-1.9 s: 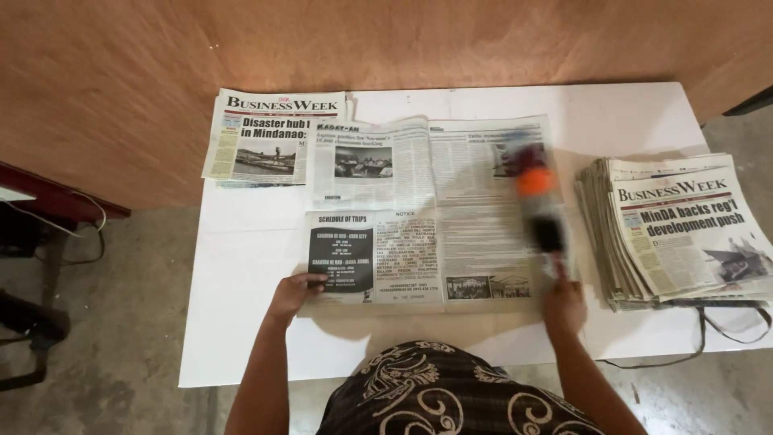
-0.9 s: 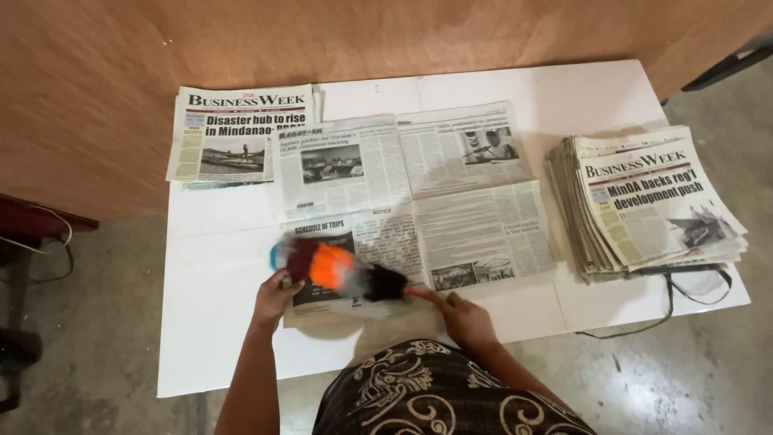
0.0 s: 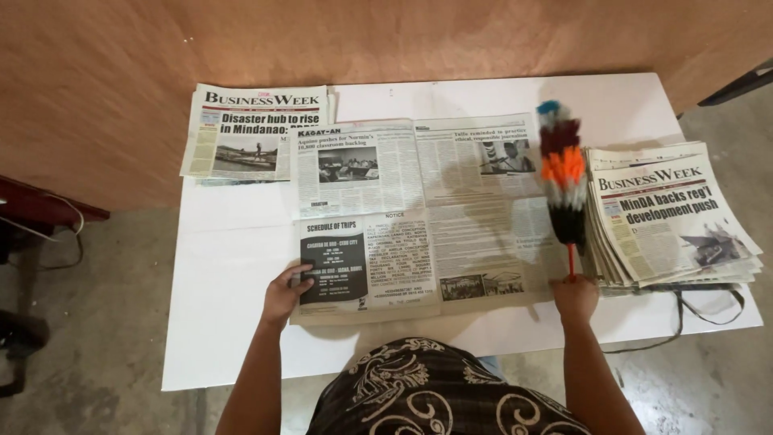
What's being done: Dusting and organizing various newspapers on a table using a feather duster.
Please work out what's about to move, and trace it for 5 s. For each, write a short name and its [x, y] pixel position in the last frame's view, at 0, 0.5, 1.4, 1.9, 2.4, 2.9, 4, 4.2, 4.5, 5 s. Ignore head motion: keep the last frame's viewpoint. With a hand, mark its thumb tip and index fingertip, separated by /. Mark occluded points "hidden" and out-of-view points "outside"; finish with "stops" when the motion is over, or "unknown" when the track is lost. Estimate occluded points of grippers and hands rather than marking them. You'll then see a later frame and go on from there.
multicolored feather duster: [564, 181] [669, 157] [530, 167] [432, 127] [343, 252] [520, 156] [497, 183] [554, 150] [531, 159] [537, 129]
Gold Star Daily newspaper (Clergy headline): [426, 215] [428, 212] [403, 206] [418, 204] stops
left hand: [315, 284]/[313, 267] [319, 282]/[315, 265] [324, 270]/[326, 267] [325, 256]/[322, 268] [315, 282]/[311, 288] [314, 294]/[301, 277] [315, 275]/[306, 252] [316, 276]/[308, 255] stops
right hand: [558, 279]/[565, 286] [581, 259]/[592, 276] [412, 256]/[435, 267] [450, 237]/[435, 240] [447, 297]/[429, 275] [518, 261]/[519, 239] [540, 284]/[539, 269] [566, 255]/[571, 249] [539, 261]/[554, 262] [565, 248]/[574, 255]

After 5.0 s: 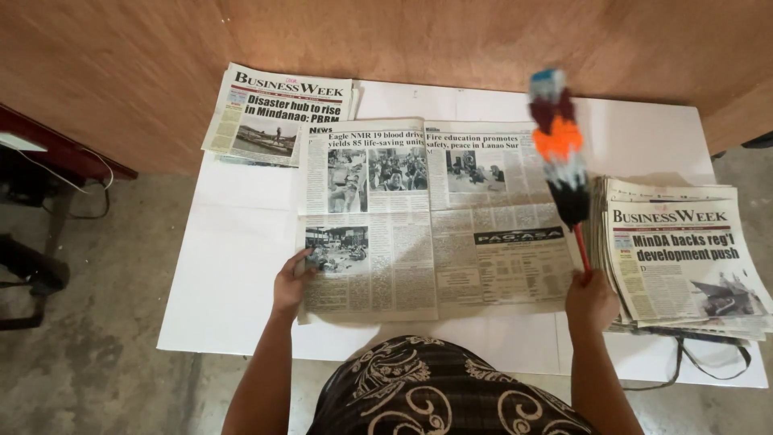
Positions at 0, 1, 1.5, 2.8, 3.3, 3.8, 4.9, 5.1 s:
multicolored feather duster: [562, 152] [323, 139] [504, 127] [551, 265] [404, 243] [509, 186] [454, 173] [430, 127]
Gold Star Daily newspaper (Clergy headline): [431, 215] [443, 207] [441, 209] [408, 262] [401, 205] [418, 224] [426, 241] [421, 241]
left hand: [320, 272]/[315, 252] [313, 235]/[321, 251] [328, 263]/[319, 266] [278, 256]/[281, 246] [294, 247]/[298, 239] [294, 249]/[288, 241] [345, 284]/[354, 280] [332, 264]/[345, 269]
right hand: [575, 275]/[584, 284] [373, 297]/[393, 299] [507, 257]/[500, 244] [502, 368]/[520, 342] [453, 344]/[455, 327] [531, 290]/[549, 291] [393, 286]/[392, 272] [460, 259]/[460, 246]

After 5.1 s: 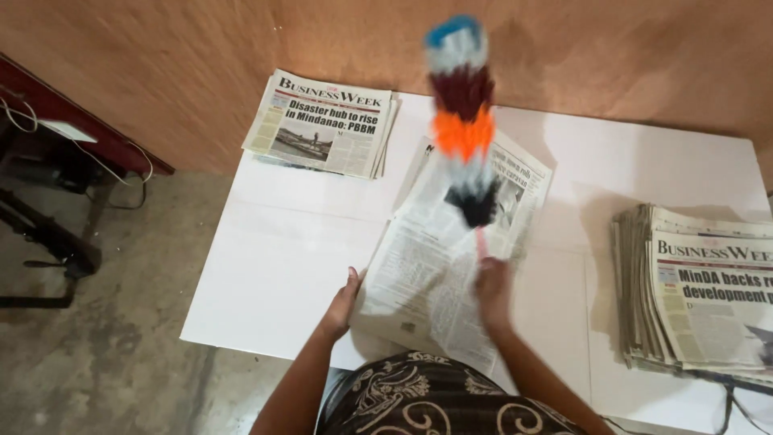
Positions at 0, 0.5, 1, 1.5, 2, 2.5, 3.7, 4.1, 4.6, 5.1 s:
multicolored feather duster: [465, 139] [415, 289] [423, 233] [366, 211] [567, 171] [556, 191] [567, 174] [433, 233] [378, 226] [438, 151]
Gold Star Daily newspaper (Clergy headline): [449, 251] [445, 251] [449, 260] [453, 235] [437, 243] [438, 244] [429, 220] [435, 223] [427, 209] [342, 142]
left hand: [361, 268]/[371, 274] [373, 301]/[366, 267] [386, 301]/[365, 260] [400, 249]/[404, 218] [420, 316]/[430, 286] [415, 292]/[419, 271] [416, 254]/[407, 226] [373, 239]/[357, 221] [358, 220]/[363, 208] [272, 165]/[273, 160]
right hand: [488, 273]/[488, 260] [523, 342]/[522, 335] [524, 289]/[518, 285] [518, 309]/[511, 295] [570, 276]/[572, 277] [576, 289]/[577, 276] [560, 291]/[557, 278] [508, 311]/[504, 296] [461, 299]/[456, 281] [445, 255]/[441, 257]

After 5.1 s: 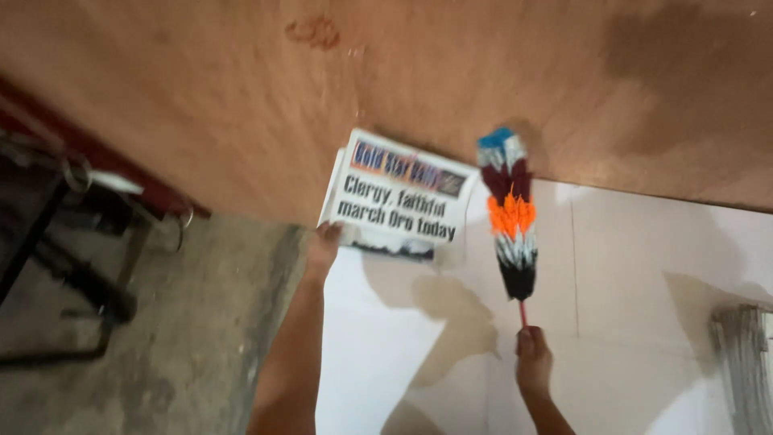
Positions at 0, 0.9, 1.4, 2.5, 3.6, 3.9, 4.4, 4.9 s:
multicolored feather duster: [512, 220] [438, 189] [571, 186] outside [542, 306] [674, 294] [591, 290] [615, 284]
Gold Star Daily newspaper (Clergy headline): [400, 199] [402, 220] [377, 209] stops
BusinessWeek newspaper (MinDA headline): outside outside outside [706, 322] [547, 312] [534, 315] stops
left hand: [335, 229]/[333, 222] [352, 239]/[331, 217] [330, 263]/[316, 243] [715, 404]/[722, 399] [499, 363]/[508, 355] [490, 365]/[476, 351] [476, 350]/[463, 315] [465, 340]/[461, 321]
right hand: [526, 333]/[519, 333] [454, 284]/[461, 289] [542, 299]/[545, 304] outside [623, 406]/[612, 380] [661, 388]/[660, 393] [587, 392]/[604, 398] [584, 392]/[608, 388]

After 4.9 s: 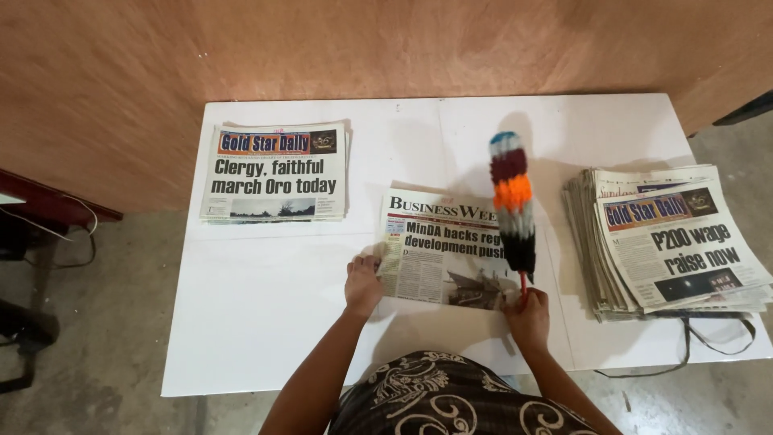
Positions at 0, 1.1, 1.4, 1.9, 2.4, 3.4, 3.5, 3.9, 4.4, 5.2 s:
multicolored feather duster: [513, 203] [450, 231] [409, 234] [516, 214] [564, 209] [566, 192] [549, 182] [539, 177] [547, 171] [645, 181]
BusinessWeek newspaper (MinDA headline): [447, 249] [459, 249] [461, 240] [461, 233] [448, 225] [449, 218] [447, 221] [439, 226] [439, 220] [444, 236]
left hand: [381, 282]/[376, 266] [409, 250]/[392, 219] [419, 285]/[411, 249] [415, 269]/[415, 233] [414, 277]/[415, 243] [442, 311]/[432, 285] [454, 301]/[448, 263] [484, 291]/[481, 275] [461, 271]/[450, 270] [335, 239]/[335, 238]
right hand: [500, 307]/[520, 300] [484, 312]/[487, 287] [477, 313]/[470, 283] [536, 315]/[536, 314] [543, 296]/[554, 304] [504, 286]/[526, 296] [495, 287]/[522, 295] [479, 287]/[507, 297] [478, 285]/[509, 295] [564, 281]/[580, 275]

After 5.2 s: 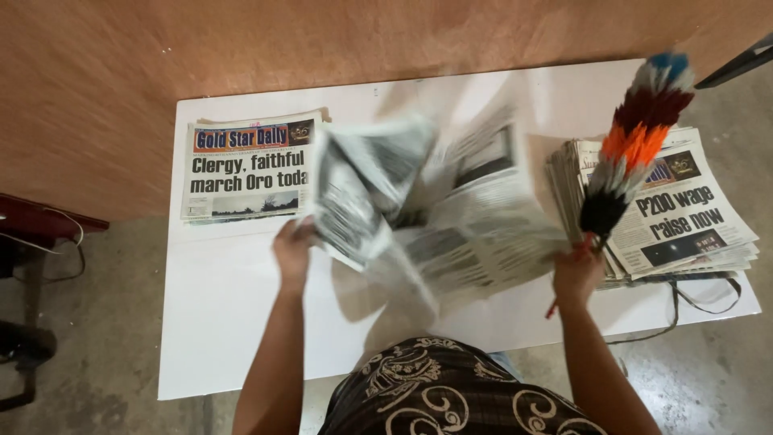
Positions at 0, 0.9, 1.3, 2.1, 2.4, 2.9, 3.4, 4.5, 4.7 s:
multicolored feather duster: [628, 152] [412, 201] [470, 164] [395, 250] [555, 163] [583, 152] [552, 170] [395, 123] [457, 135]
BusinessWeek newspaper (MinDA headline): [429, 217] [420, 204] [425, 203] [424, 202] [414, 201] [405, 203] [410, 203] [419, 221] [418, 218]
left hand: [318, 227]/[318, 226] [310, 306]/[299, 295] [313, 265]/[300, 278] [310, 265]/[307, 269] [303, 262]/[296, 279] [296, 263]/[260, 244] [423, 305]/[435, 277] [401, 230]/[393, 213] [326, 243]/[312, 246]
right hand: [550, 256]/[566, 250] [488, 268]/[476, 253] [494, 265]/[485, 260] [489, 296]/[479, 274] [554, 258]/[570, 254] [553, 265]/[568, 262] [536, 263]/[555, 268] [457, 237]/[445, 263] [487, 249]/[481, 254]

